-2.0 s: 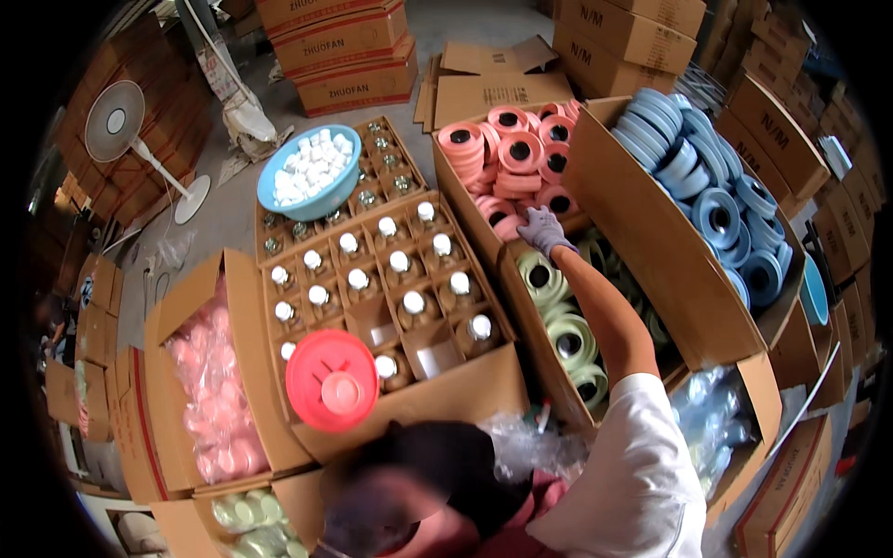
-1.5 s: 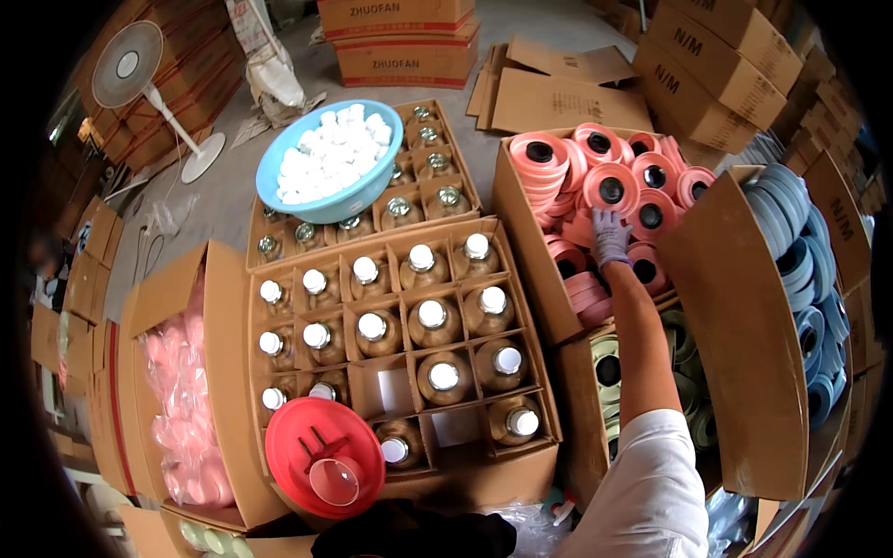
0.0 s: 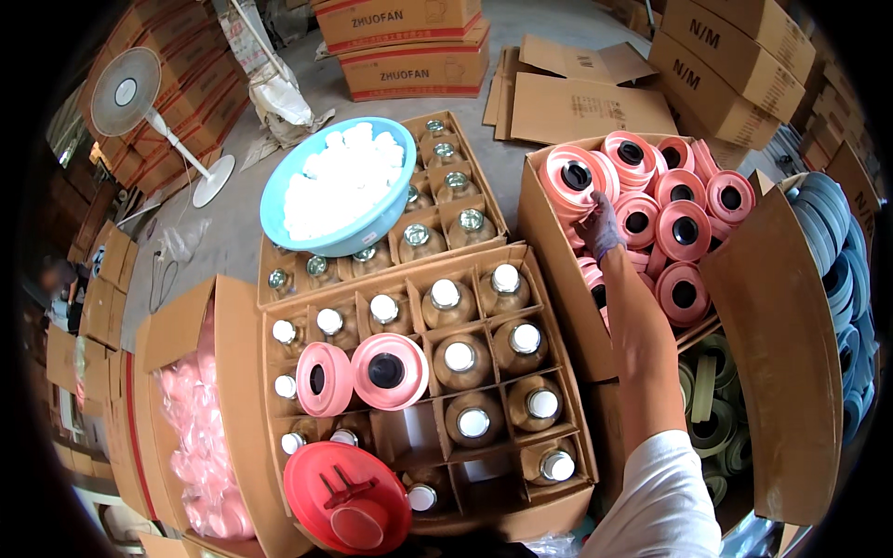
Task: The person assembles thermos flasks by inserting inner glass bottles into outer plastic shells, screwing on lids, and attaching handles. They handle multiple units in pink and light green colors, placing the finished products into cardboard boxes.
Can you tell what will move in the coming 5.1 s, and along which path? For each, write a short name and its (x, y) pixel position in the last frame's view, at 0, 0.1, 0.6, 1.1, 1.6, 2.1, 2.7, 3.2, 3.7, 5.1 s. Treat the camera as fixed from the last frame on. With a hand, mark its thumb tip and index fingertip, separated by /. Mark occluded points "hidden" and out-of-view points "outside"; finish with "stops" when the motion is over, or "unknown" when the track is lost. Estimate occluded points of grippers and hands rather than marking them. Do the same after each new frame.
pink thermos base ring: (575, 176) (576, 172) (630, 177) (482, 310) hidden hidden hidden hidden outside outside
pink thermos base ring: hidden hidden hidden (524, 344) (532, 425) stops
pink thermos base ring: hidden hidden hidden (428, 307) (411, 338) stops
right hand: (584, 192)/(584, 184) (582, 200)/(586, 189) (625, 194)/(613, 185) (516, 294)/(511, 282) outside unknown

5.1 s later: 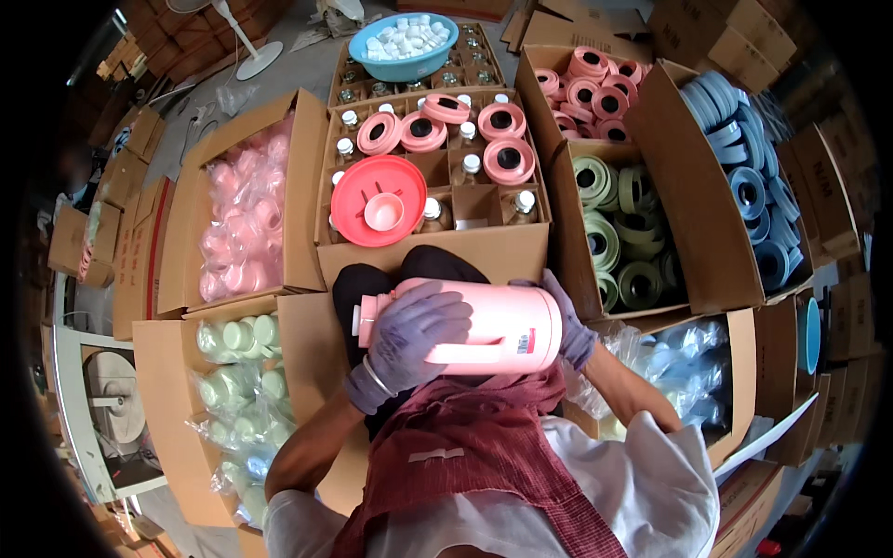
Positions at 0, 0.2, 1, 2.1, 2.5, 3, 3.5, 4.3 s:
pink thermos shell: (467, 328) (464, 347) (458, 323) (261, 233) (321, 198) (286, 217) (364, 354) (368, 330)
pink thermos base ring: (550, 329) (544, 317) (534, 307) (201, 212) (253, 178) (218, 192) (370, 303) (419, 284)
pink cup cap: (384, 212) (384, 212) (384, 212) (376, 216) (403, 242) (367, 255) hidden hidden
red pronged wrench: (371, 199) (371, 199) (371, 199) (371, 199) (375, 202) (380, 206) (384, 209) (422, 253)
left hand: (447, 332)/(455, 312) (417, 318)/(426, 302) (409, 320)/(416, 302) (288, 271)/(273, 254) (322, 255)/(331, 230) (299, 273)/(299, 246) (312, 363)/(306, 344) (304, 330)/(305, 320)
right hand: (543, 273)/(516, 284) (527, 281)/(520, 256) (513, 288)/(508, 255) (388, 239)/(386, 210) (403, 223)/(407, 203) (369, 284)/(371, 226) (386, 209)/(387, 205) (412, 267)/(419, 266)

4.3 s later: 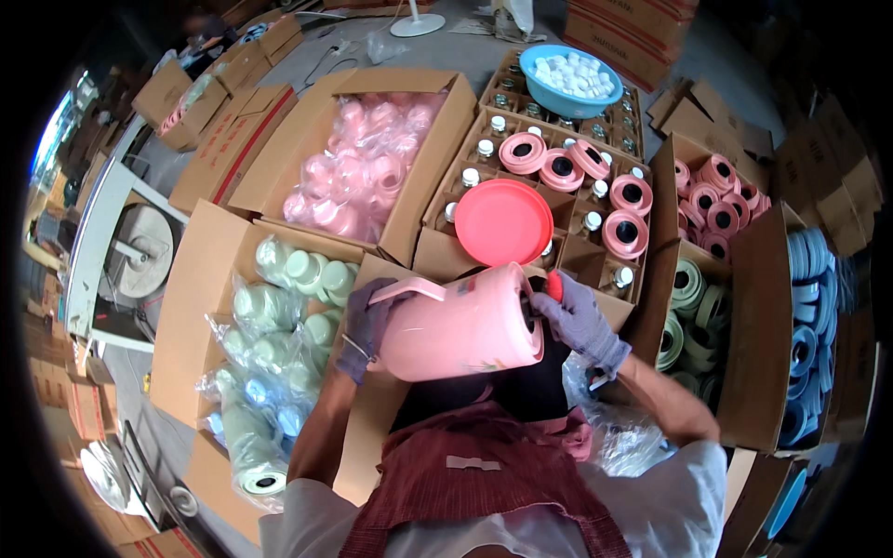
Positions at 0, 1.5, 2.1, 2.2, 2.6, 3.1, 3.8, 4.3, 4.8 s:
pink thermos shell: (453, 328) (511, 362) (511, 362) (511, 362) (511, 362) (511, 362) (511, 362) (511, 362) (490, 371)
pink cup cap: hidden (536, 283) (536, 283) (536, 283) (536, 283) (536, 283) (536, 283) (536, 283) (490, 292)
red pronged wrench: (550, 289) (497, 239) (511, 235) stops
clear plastic bag: hidden (311, 208) (571, 203) (581, 198) (611, 248) (609, 269) (536, 262) (503, 334) (480, 343)
left hand: (399, 299)/(404, 290) (361, 219)/(364, 205) (494, 252)/(489, 207) (512, 229)/(522, 207) (582, 237)/(583, 225) (576, 265)/(578, 269) (487, 245)/(494, 245) (436, 418)/(448, 414) (435, 353)/(437, 341)
right hand: (537, 298)/(539, 298) (501, 250)/(496, 220) (582, 131)/(562, 132) (584, 139)/(563, 142) (608, 177)/(594, 178) (590, 311)/(593, 308) (588, 271)/(592, 276) (543, 428)/(550, 418) (522, 458)/(518, 450)

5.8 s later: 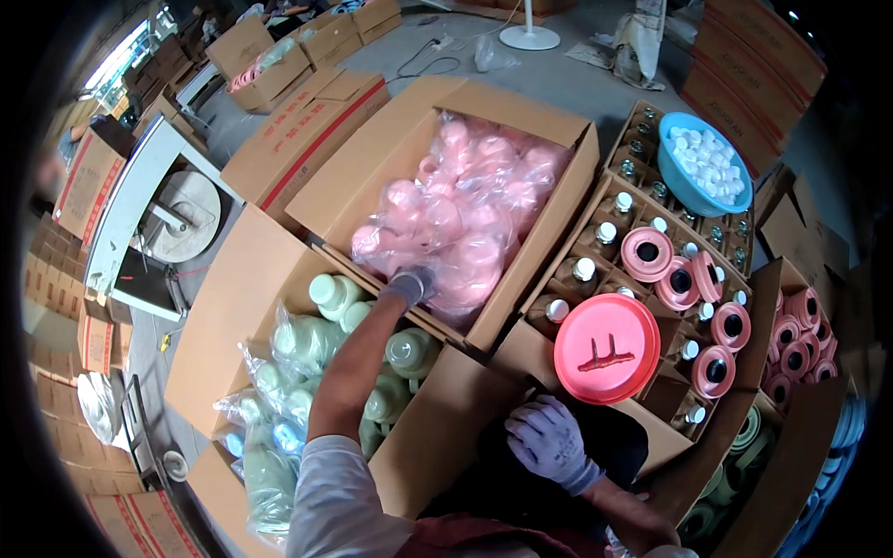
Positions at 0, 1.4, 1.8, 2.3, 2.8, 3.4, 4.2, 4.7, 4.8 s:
pink thermos shell: (458, 279) (453, 304) (453, 304) hidden hidden hidden hidden hidden hidden
clear plastic bag: (455, 279) (451, 305) (451, 305) hidden hidden hidden hidden hidden hidden
pink thermos shell: hidden (417, 255) (637, 413) (692, 505) (570, 508) stops
pink cup cap: hidden (382, 256) (514, 449) (520, 424) (574, 326) (587, 305) hidden hidden hidden
clear plastic bag: hidden hidden hidden (671, 460) (628, 390) (616, 384) stops
silver glass inner bottle: (689, 414) (689, 414) (689, 414) (689, 414) (689, 414) (676, 402) (701, 395) (669, 405) (657, 398)
left hand: (428, 289)/(425, 277) (406, 281)/(424, 232) (520, 474)/(525, 437) (524, 430)/(527, 404) (592, 337)/(591, 297) (600, 311)/(597, 273) (653, 322)/(676, 310) (631, 351)/(636, 289) (656, 364)/(654, 289)
right hand: (511, 442)/(510, 424) (634, 436)/(642, 422) (708, 421)/(702, 406) (754, 480)/(747, 481) (633, 453)/(630, 438) (677, 407)/(692, 392) (696, 475)/(746, 452) (653, 491)/(700, 453) (639, 491)/(683, 449)

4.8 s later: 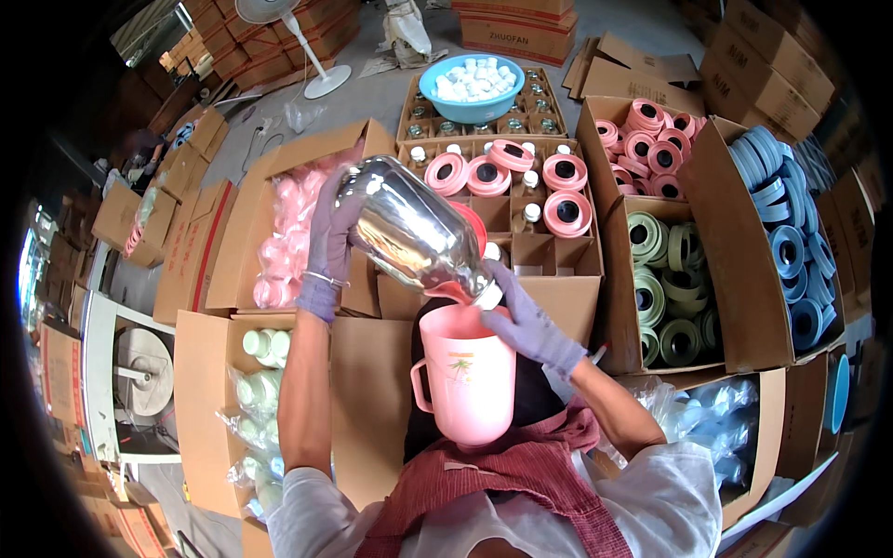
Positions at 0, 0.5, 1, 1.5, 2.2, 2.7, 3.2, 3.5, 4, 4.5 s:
pink thermos base ring: (567, 213) (567, 213) (567, 213) (567, 213) (567, 213) (567, 213) (567, 213) (575, 220) (467, 219) (484, 223)
pink thermos shell: (467, 374) (422, 404) (430, 317) (447, 302) (437, 293) (449, 305) (454, 367) (473, 368) stops
silver glass inner bottle: (414, 230) (466, 423) (470, 284) (483, 280) (497, 273) (523, 297) (457, 328) (462, 327) (471, 325) (471, 325)
left hand: (358, 204)/(352, 176) (394, 400)/(383, 375) (456, 336)/(436, 294) (465, 324)/(451, 288) (456, 325)/(442, 293) (447, 307)/(438, 275) (467, 338)/(469, 316) (500, 316)/(486, 314) (476, 239)/(474, 223) (501, 289)/(481, 200)
right hand: (487, 311)/(503, 259) (481, 444)/(475, 379) (444, 330)/(450, 227) (442, 304)/(440, 220) (460, 280)/(462, 218) (490, 335)/(504, 221) (557, 263)/(557, 247) (567, 226)/(558, 210) (500, 216)/(480, 260) (488, 223)/(470, 216)

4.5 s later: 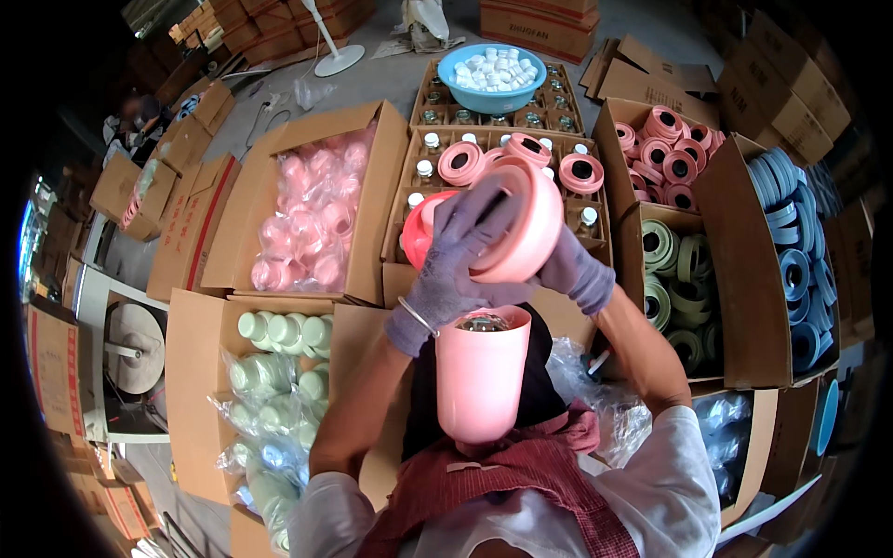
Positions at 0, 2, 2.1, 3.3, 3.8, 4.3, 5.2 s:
pink thermos base ring: (513, 220) (595, 359) (604, 368) (591, 360) (589, 363) (614, 371) (496, 330)
pink thermos shell: (483, 377) (522, 402) (532, 406) (509, 367) (508, 356) (517, 387) (487, 388)
left hand: (525, 291)/(515, 197) (480, 378)/(486, 370) (489, 394)/(500, 386) (467, 349)/(474, 341) (512, 347)/(515, 332) (474, 363)/(480, 355) (480, 314)/(489, 312)
right hand: (516, 221)/(495, 211) (592, 365)/(590, 337) (609, 349)/(593, 330) (572, 340)/(570, 303) (598, 330)/(574, 312) (605, 427)/(576, 339) (529, 302)/(516, 291)

